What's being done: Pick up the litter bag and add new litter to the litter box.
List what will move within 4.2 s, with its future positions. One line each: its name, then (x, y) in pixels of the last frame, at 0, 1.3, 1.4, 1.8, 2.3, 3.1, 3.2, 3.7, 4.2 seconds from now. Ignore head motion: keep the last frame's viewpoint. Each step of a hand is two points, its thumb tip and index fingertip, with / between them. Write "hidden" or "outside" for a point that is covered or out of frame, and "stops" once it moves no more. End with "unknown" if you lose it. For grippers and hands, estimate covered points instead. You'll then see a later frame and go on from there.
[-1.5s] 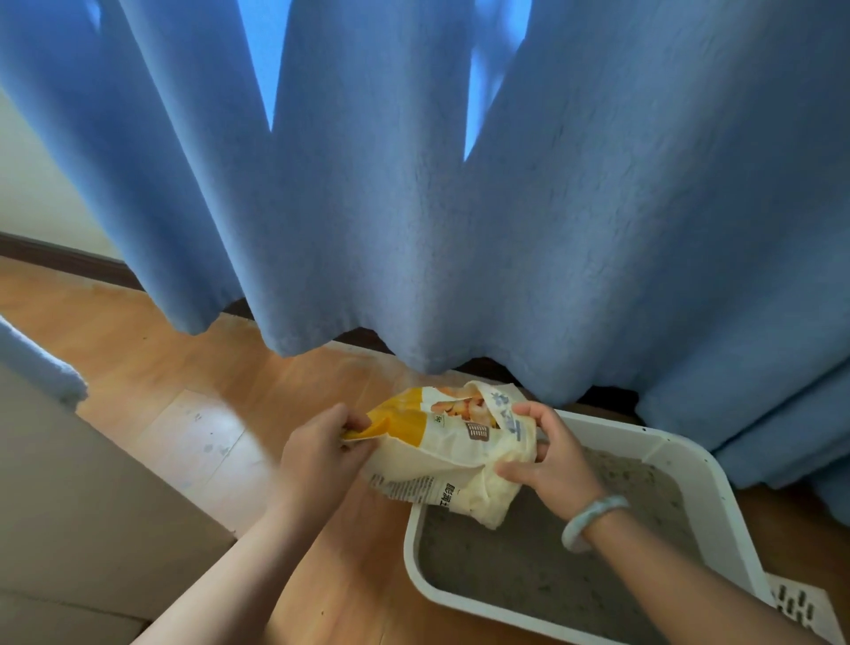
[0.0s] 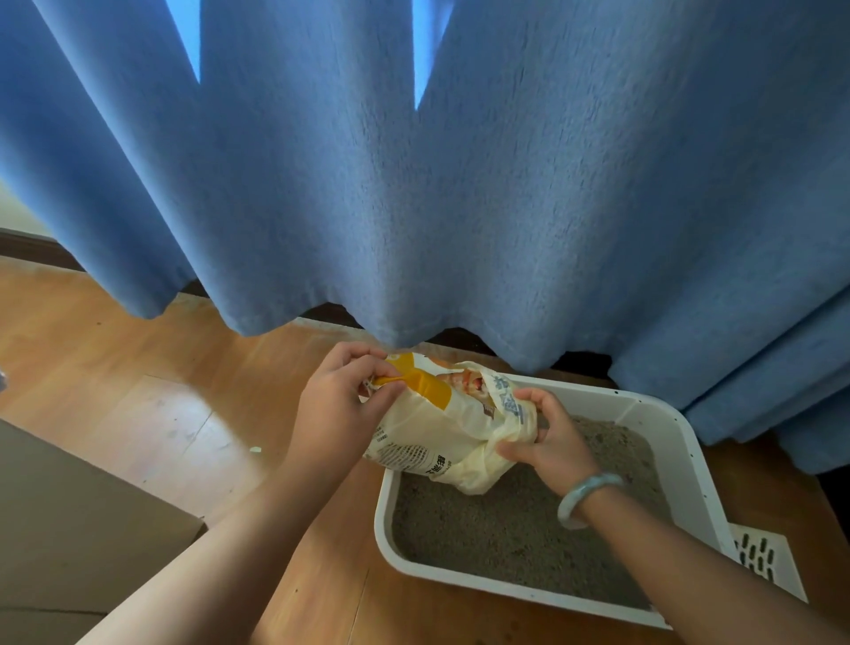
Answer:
white and yellow litter bag: (445, 423) (399, 418) (397, 418) (403, 396) (373, 411) (353, 424) (348, 418) (299, 409) (336, 406)
left hand: (401, 383)/(401, 378) (310, 380)/(313, 375) (303, 384)/(306, 373) (417, 387)/(398, 375) (387, 391)/(352, 359) (307, 402)/(299, 363) (299, 390)/(290, 355) (212, 396)/(198, 372) (261, 396)/(240, 373)
right hand: (495, 449)/(508, 395) (440, 424)/(443, 360) (439, 425)/(442, 360) (382, 403)/(390, 343) (355, 451)/(358, 352) (389, 430)/(376, 378) (382, 421)/(363, 367) (335, 371)/(286, 338) (369, 381)/(340, 339)

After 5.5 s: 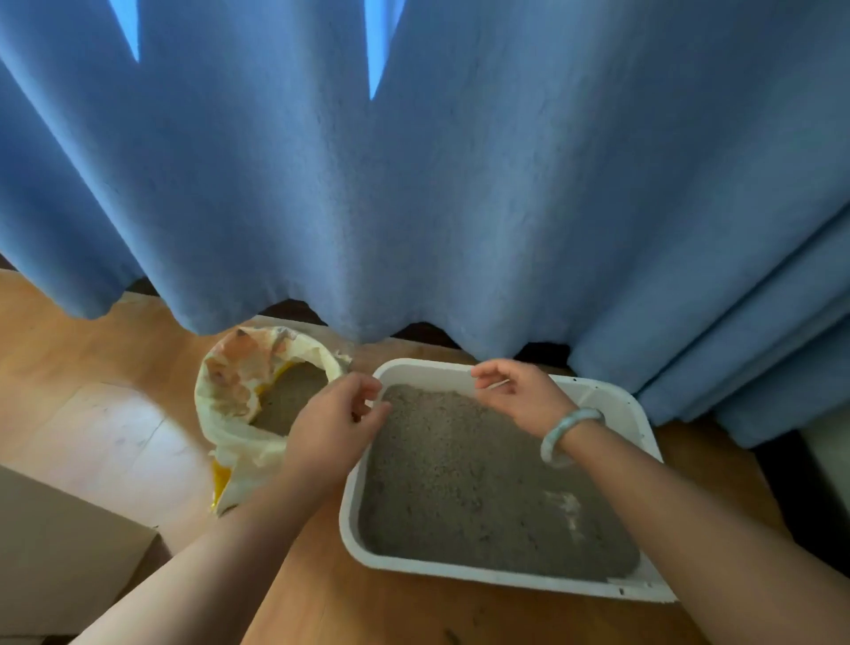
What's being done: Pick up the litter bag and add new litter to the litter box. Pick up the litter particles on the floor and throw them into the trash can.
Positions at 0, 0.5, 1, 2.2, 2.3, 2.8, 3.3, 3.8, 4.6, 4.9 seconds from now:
small bunch of gray litter particles: hidden hidden hidden hidden hidden hidden outside (373, 633) (382, 635) (372, 635)
left hand: (389, 400)/(385, 387) (481, 442)/(480, 433) (511, 493)/(505, 470) outside/(533, 642) outside/(523, 634) (494, 624)/outside (393, 602)/(419, 624) (381, 589)/(412, 607) (389, 592)/(418, 613) (378, 585)/(412, 606)
right hand: (473, 390)/(467, 374) (562, 460)/(553, 434) (577, 509)/(573, 475) outside outside outside (492, 631)/(491, 609) outside/(472, 639) (436, 635)/(431, 619) outside/(447, 638)

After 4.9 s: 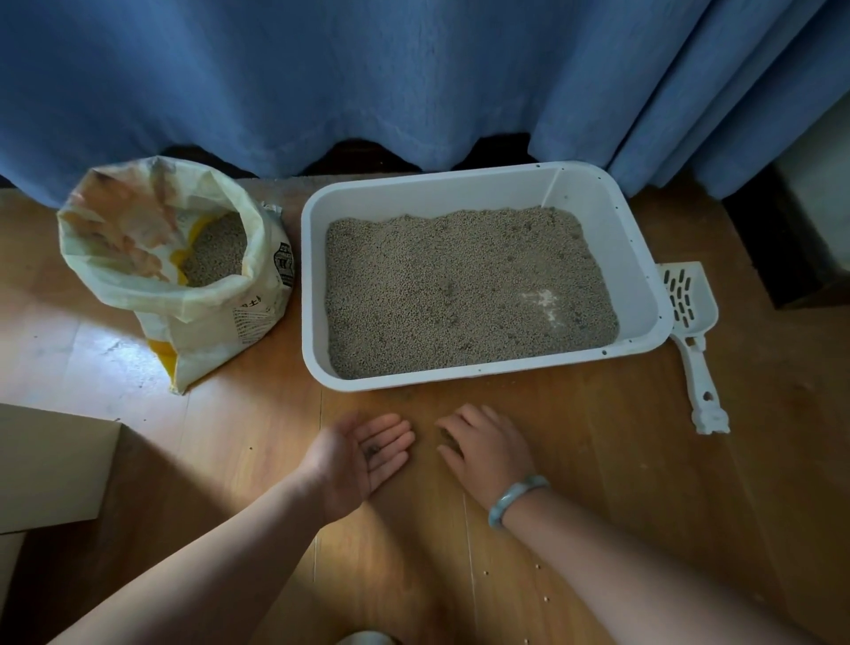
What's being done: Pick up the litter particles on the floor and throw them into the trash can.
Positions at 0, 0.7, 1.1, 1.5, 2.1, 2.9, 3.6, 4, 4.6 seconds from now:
small bunch of gray litter particles: (369, 452) (409, 465) (407, 471) (419, 476) (414, 477) (416, 475) (400, 468) (392, 463) (380, 451)
left hand: (365, 412)/(403, 421) (402, 422)/(440, 437) (403, 434)/(439, 444) (414, 437)/(451, 448) (406, 436)/(446, 448) (407, 434)/(447, 447) (419, 443)/(463, 461) (389, 425)/(423, 434) (373, 415)/(410, 420)
right hand: (442, 459)/(442, 438) (449, 459)/(437, 446) (564, 477)/(556, 461) (525, 524)/(523, 515) (508, 501)/(510, 504) (492, 499)/(494, 495) (437, 486)/(435, 494) (485, 446)/(483, 438) (461, 437)/(462, 433)

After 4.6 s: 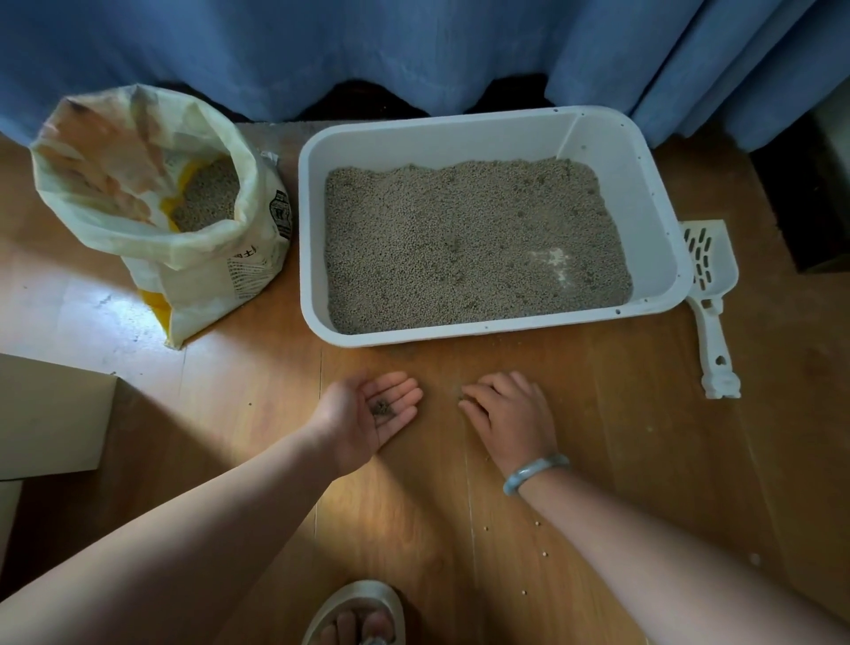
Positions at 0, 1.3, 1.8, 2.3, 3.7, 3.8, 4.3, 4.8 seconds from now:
white litter box: (486, 226) (486, 226) (489, 225) (483, 209) stops
small bunch of gray litter particles: (381, 408) (407, 418) (379, 372) (376, 349) (410, 380) (413, 376) (416, 387) (414, 391)
left hand: (374, 372)/(412, 378) (403, 378)/(440, 389) (392, 354)/(409, 343) (381, 326)/(400, 313) (410, 353)/(439, 352) (409, 347)/(442, 348) (413, 352)/(447, 358) (411, 359)/(439, 367)
right hand: (464, 396)/(465, 393) (441, 407)/(433, 401) (541, 352)/(534, 326) (532, 345)/(519, 318) (492, 366)/(498, 360) (495, 368)/(498, 361) (484, 361)/(481, 361) (424, 368)/(416, 366)

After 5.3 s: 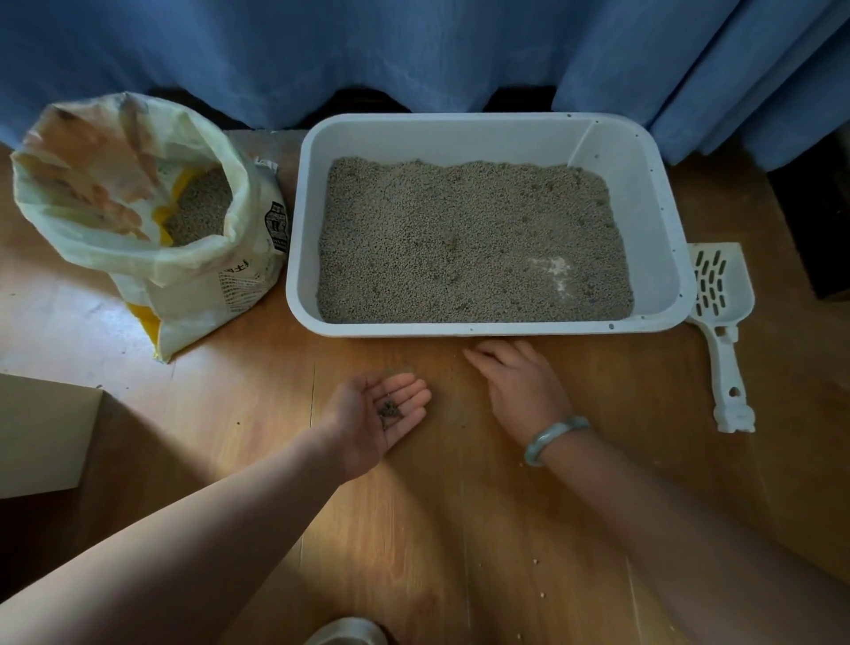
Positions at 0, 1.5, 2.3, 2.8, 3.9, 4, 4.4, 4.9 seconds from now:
small bunch of gray litter particles: (389, 411) (402, 413) (404, 412) (406, 411) (425, 432) (424, 435) (409, 427) (405, 422)
left hand: (385, 377)/(419, 379) (396, 382)/(434, 385) (398, 382)/(436, 385) (401, 381)/(438, 386) (422, 400)/(457, 407) (420, 401)/(456, 410) (406, 396)/(443, 401) (401, 393)/(439, 397)
right hand: (497, 379)/(470, 353) (536, 399)/(511, 362) (496, 401)/(483, 388) (490, 404)/(490, 395) (447, 422)/(446, 427) (448, 424)/(442, 423) (509, 402)/(507, 384) (492, 407)/(494, 381)

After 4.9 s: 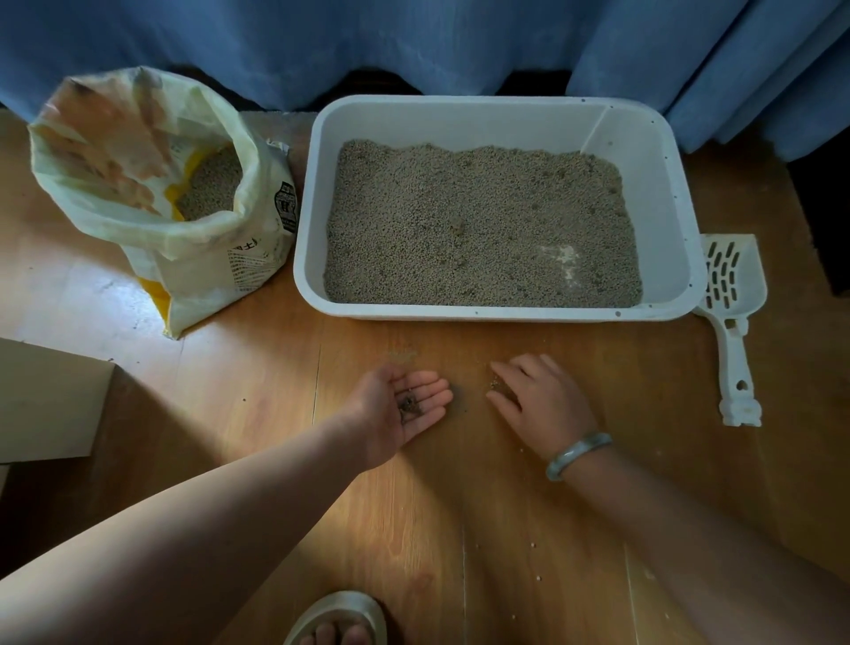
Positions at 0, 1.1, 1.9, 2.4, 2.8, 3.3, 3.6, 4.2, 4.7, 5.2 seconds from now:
small bunch of gray litter particles: (408, 404) (424, 410) (417, 420) (410, 410) (416, 416) (430, 446) (429, 447) (414, 435) (441, 448) (457, 456)
left hand: (405, 376)/(442, 381) (416, 378)/(454, 387) (412, 388)/(453, 397) (408, 380)/(446, 385) (410, 385)/(450, 391) (430, 412)/(471, 427) (424, 411)/(468, 424) (408, 404)/(452, 412) (436, 416)/(479, 427) (456, 426)/(497, 438)
right hand: (495, 393)/(497, 367) (485, 381)/(492, 394) (512, 402)/(514, 381) (501, 396)/(502, 397) (504, 391)/(513, 398) (450, 442)/(445, 441) (530, 440)/(530, 443) (528, 451)/(528, 456) (551, 509)/(561, 523) (545, 578)/(544, 581)

